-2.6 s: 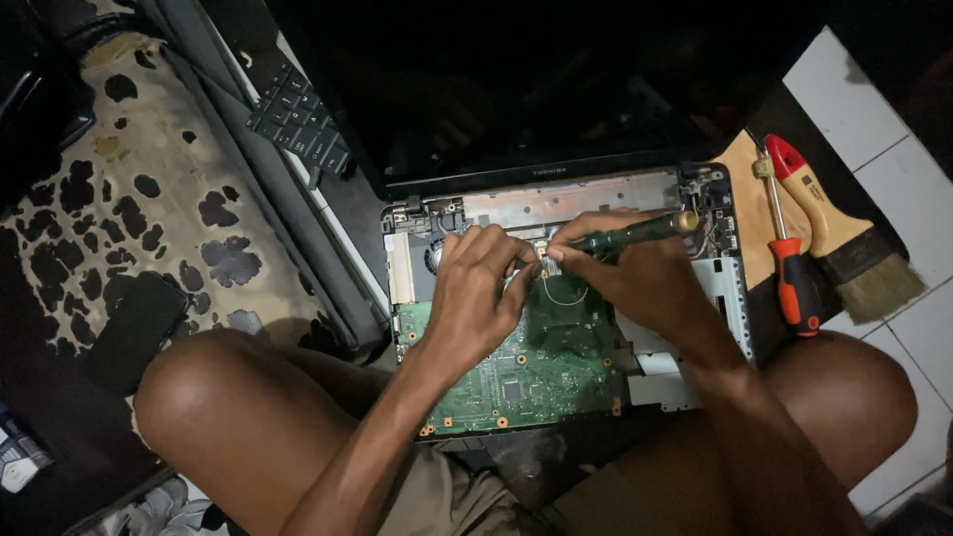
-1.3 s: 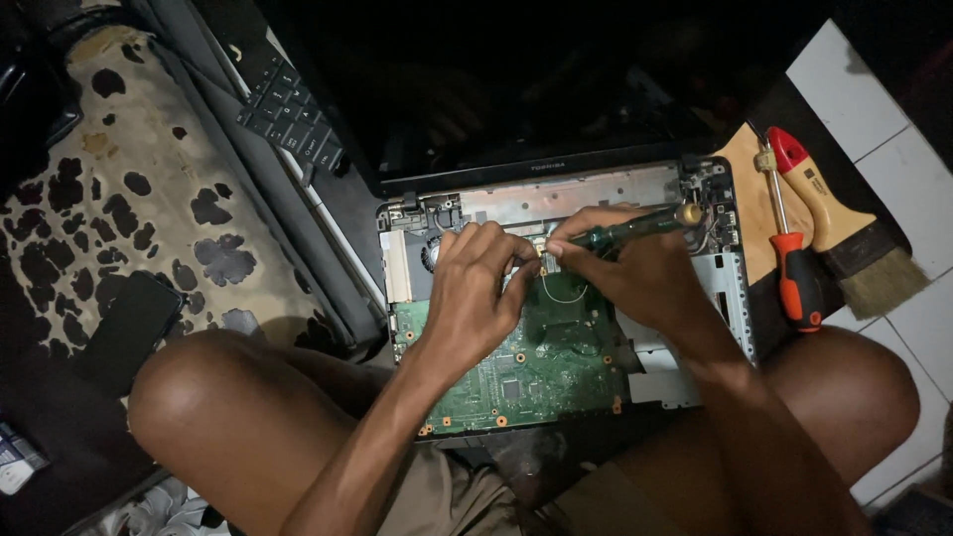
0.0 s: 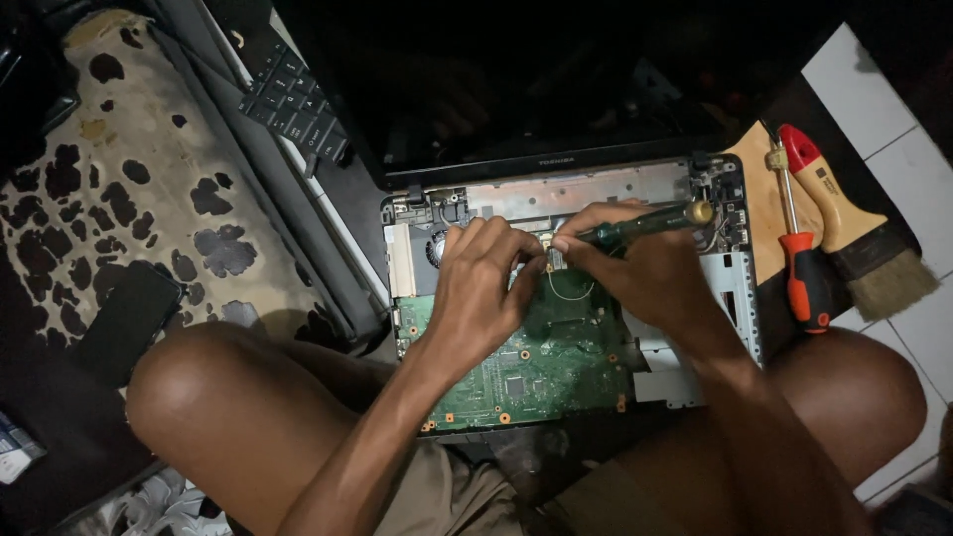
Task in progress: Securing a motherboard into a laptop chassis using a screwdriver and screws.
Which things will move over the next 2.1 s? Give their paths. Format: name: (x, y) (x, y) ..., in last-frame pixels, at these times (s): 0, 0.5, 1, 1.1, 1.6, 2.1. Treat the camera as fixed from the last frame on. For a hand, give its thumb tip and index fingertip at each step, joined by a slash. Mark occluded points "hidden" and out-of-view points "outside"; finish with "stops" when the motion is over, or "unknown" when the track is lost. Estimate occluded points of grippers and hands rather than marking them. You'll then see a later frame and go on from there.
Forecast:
green screwdriver with gold cap: (643, 226) (637, 233) (650, 217) (660, 220) (635, 234) (629, 242)
left hand: (540, 264)/(539, 260) (537, 260)/(537, 259) (524, 256)/(531, 240) (497, 248)/(514, 229) (521, 283)/(515, 287) (516, 270)/(512, 276)
right hand: (570, 243)/(565, 248) (558, 241)/(558, 245) (562, 237)/(561, 239) (568, 234)/(566, 239) (566, 262)/(559, 260) (558, 266)/(551, 266)

